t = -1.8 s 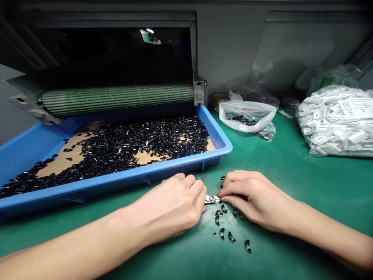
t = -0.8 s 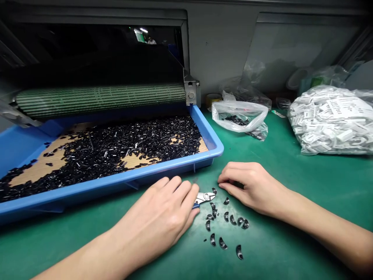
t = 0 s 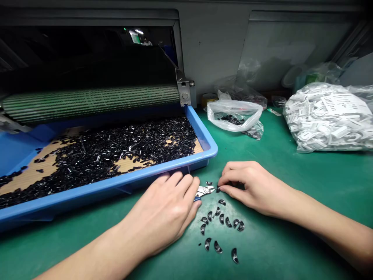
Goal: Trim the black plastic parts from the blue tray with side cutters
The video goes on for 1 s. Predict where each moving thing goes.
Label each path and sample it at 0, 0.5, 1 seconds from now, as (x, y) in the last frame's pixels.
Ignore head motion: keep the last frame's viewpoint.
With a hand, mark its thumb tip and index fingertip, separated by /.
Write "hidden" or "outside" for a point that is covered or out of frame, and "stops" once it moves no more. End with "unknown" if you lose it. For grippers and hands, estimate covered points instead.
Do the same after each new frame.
blue-handled side cutters: (202, 191) (206, 194) (205, 202)
small curved black plastic part: (218, 189) (218, 193) (220, 203)
left hand: (198, 198)/(198, 184) (201, 201)/(200, 185) (200, 211)/(204, 188)
right hand: (223, 186)/(219, 191) (223, 188)/(220, 196) (221, 197)/(222, 205)

